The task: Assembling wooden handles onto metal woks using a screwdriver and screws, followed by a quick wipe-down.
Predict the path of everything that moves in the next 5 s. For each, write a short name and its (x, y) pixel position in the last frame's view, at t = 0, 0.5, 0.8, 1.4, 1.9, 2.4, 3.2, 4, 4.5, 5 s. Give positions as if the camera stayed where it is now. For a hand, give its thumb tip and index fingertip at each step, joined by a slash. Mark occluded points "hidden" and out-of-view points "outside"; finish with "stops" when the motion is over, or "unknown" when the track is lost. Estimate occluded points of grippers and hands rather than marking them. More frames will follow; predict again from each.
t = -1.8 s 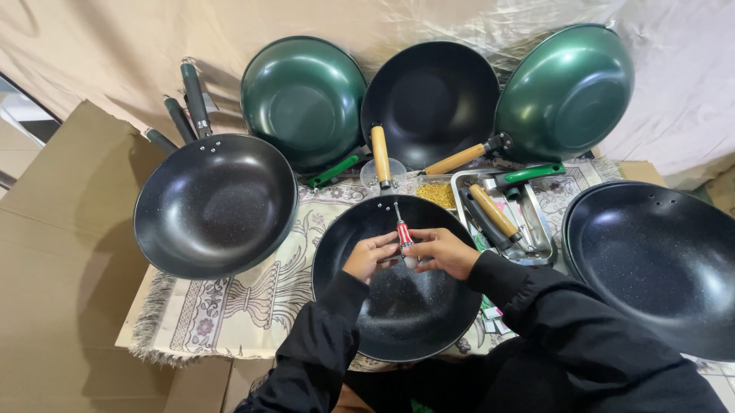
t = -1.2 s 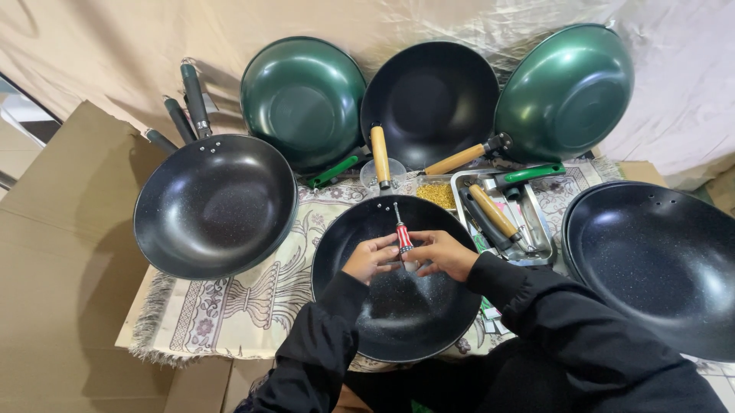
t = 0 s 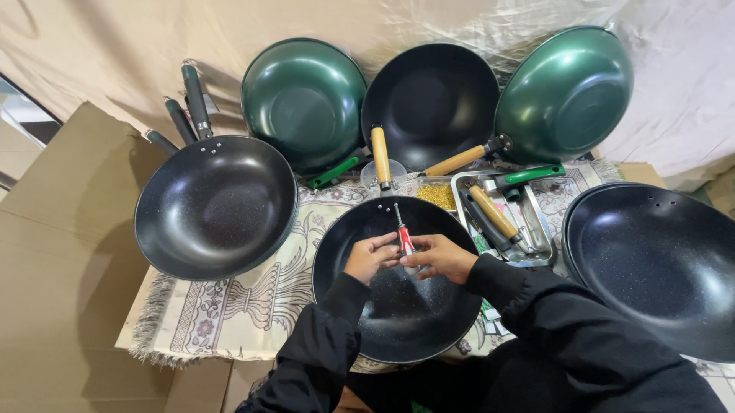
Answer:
red and white screwdriver: (404, 236) (405, 236) (404, 236) (405, 236) (406, 235) (406, 236) (416, 237) (513, 205) (502, 213) (486, 221)
left hand: (398, 249)/(396, 232) (401, 252)/(399, 232) (402, 253)/(398, 234) (405, 255)/(401, 233) (403, 252)/(401, 232) (402, 251)/(399, 229) (410, 256)/(408, 233) (513, 218)/(509, 206) (500, 234)/(501, 213) (496, 245)/(481, 213)
right hand: (397, 263)/(403, 241) (400, 264)/(407, 240) (399, 259)/(404, 239) (399, 255)/(406, 236) (398, 253)/(405, 233) (401, 250)/(406, 235) (405, 251)/(415, 232) (508, 209)/(515, 205) (499, 220)/(505, 216) (493, 222)/(497, 206)

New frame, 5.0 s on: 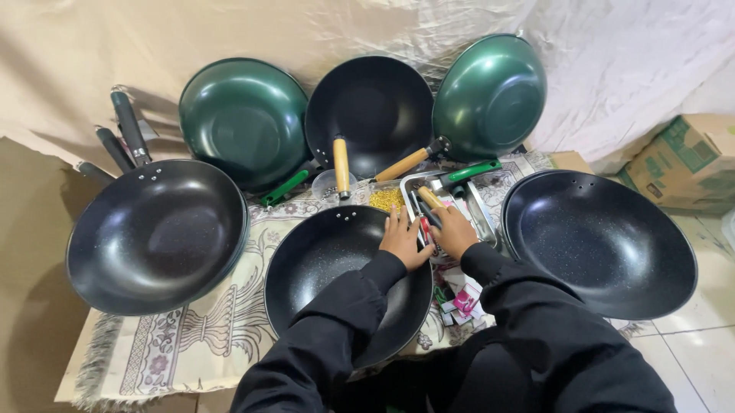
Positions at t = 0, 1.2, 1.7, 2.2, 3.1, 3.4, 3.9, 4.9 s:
black speckled wok with wooden handle: (348, 286) (328, 283) (326, 285) (326, 294) (325, 294) (326, 287) stops
left hand: (433, 249)/(417, 220) (410, 251)/(417, 240) (403, 240)/(396, 222) (403, 247)/(396, 228) (402, 248)/(398, 232) (405, 237)/(401, 227) (389, 201)/(385, 199) (392, 184)/(393, 189)
right hand: (431, 226)/(433, 211) (426, 228)/(414, 219) (419, 228)/(415, 221) (423, 238)/(420, 228) (451, 222)/(447, 211) (457, 226)/(445, 215) (402, 192)/(401, 196) (398, 176)/(401, 173)

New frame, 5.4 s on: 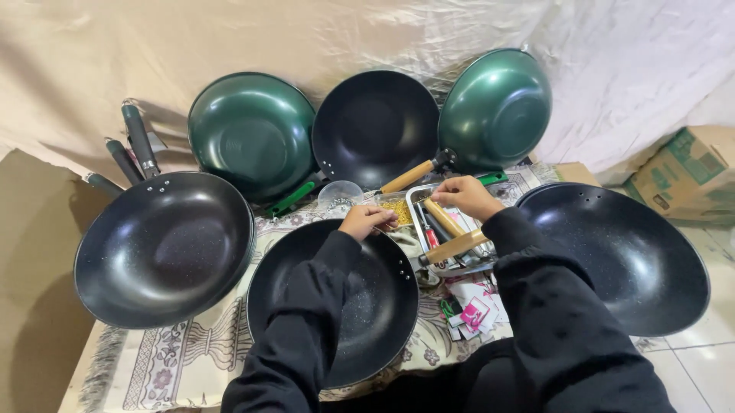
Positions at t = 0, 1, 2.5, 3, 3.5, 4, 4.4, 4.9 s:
pink paper tag: (474, 312) (474, 312) (474, 312) (474, 312) (474, 312) (474, 312) (474, 310) (455, 236)
thin tag string: (385, 234) (429, 209) (463, 247) hidden hidden hidden hidden hidden
left hand: (394, 212)/(396, 216) (412, 215)/(407, 217) (463, 261)/(471, 255) (466, 279)/(467, 278) (461, 286)/(459, 282) (459, 296)/(457, 292) (459, 290)/(461, 289) (442, 238)/(437, 231)
right hand: (430, 200)/(432, 198) (450, 201)/(464, 201) (470, 261)/(469, 256) (476, 303)/(471, 291) (470, 303)/(462, 285) (468, 310)/(469, 294) (468, 292)/(472, 286) (452, 238)/(453, 232)

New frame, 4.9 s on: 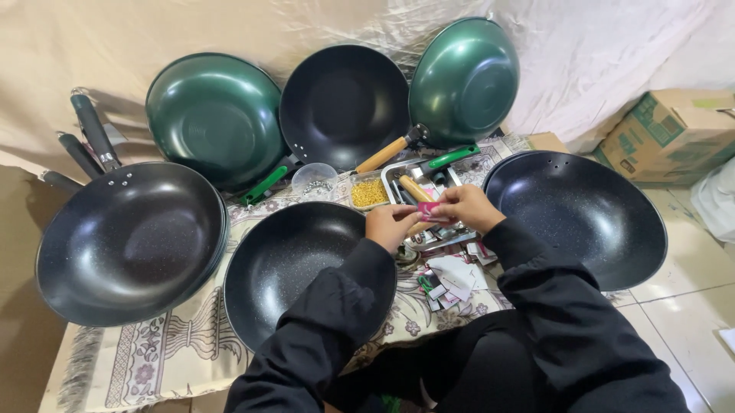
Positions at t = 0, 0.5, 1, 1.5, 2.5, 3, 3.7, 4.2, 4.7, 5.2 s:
pink paper tag: (433, 211) (421, 197) (397, 184) (407, 197) (414, 207) (415, 210) (412, 210) (413, 209) (408, 210) (384, 202)
thin tag string: hidden hidden (422, 191) (431, 179) hidden hidden hidden (407, 199) (405, 201) (402, 192)
left hand: (421, 214)/(417, 208) (416, 197)/(413, 197) (391, 185)/(390, 188) (401, 196)/(396, 197) (411, 207)/(407, 202) (415, 209)/(409, 198) (402, 200)/(408, 195) (409, 203)/(409, 199) (403, 202)/(402, 199) (379, 193)/(380, 193)
right hand: (431, 214)/(432, 208) (408, 229)/(403, 209) (423, 198)/(419, 197) (436, 180)/(442, 179) (414, 195)/(415, 189) (413, 195)/(412, 190) (411, 198)/(411, 193) (410, 198)/(411, 193) (409, 205)/(411, 197) (423, 196)/(424, 189)

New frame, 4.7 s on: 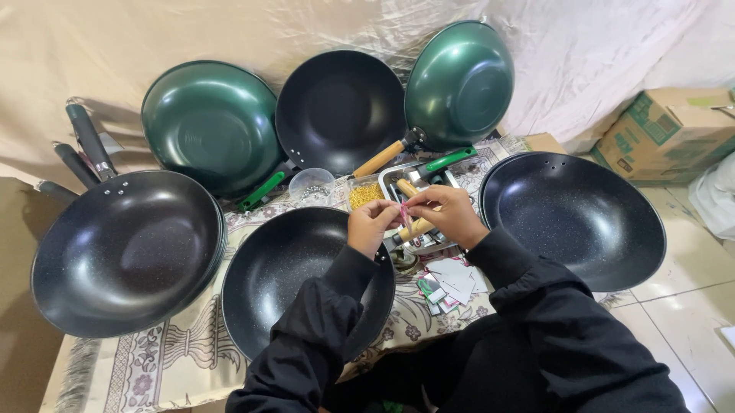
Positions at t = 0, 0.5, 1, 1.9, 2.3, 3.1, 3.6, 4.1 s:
black speckled wok with wooden handle: (308, 290) (308, 290) (308, 290) (308, 290) (310, 289) (296, 333) (293, 345) (299, 333)
pink paper tag: (404, 216) (380, 208) (385, 215) (404, 216) (413, 212) (430, 205) (427, 206) (415, 198)
thin tag string: (402, 206) (399, 198) (404, 206) (404, 207) (413, 202) (430, 194) hidden hidden
left hand: (400, 207)/(399, 205) (376, 199)/(376, 198) (388, 207)/(386, 206) (404, 203)/(403, 202) (394, 244)/(384, 234) (372, 257)/(349, 245) (366, 256)/(347, 245) (411, 205)/(406, 181)
right hand: (406, 210)/(407, 203) (420, 201)/(420, 194) (415, 197)/(415, 191) (406, 210)/(407, 203) (416, 206)/(417, 202) (429, 193)/(431, 189) (427, 195)/(428, 193) (411, 195)/(411, 194)

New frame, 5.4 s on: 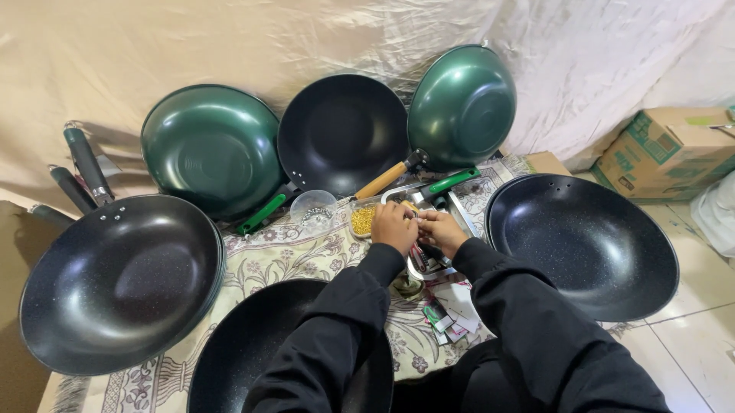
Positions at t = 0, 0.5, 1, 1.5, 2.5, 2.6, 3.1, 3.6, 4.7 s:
left hand: (413, 221)/(409, 217) (413, 220)/(407, 219) (412, 212)/(404, 214) (401, 208)/(398, 209) (410, 210)/(409, 208) (411, 209)/(409, 204) (412, 209)/(404, 197) (412, 210)/(405, 198) (408, 213)/(399, 202)
right hand: (413, 220)/(411, 218) (412, 220)/(410, 218) (416, 218)/(418, 212) (419, 218)/(416, 207) (416, 212)/(417, 197) (415, 212)/(421, 198) (417, 210)/(418, 199) (415, 212)/(415, 193) (412, 212)/(412, 206)

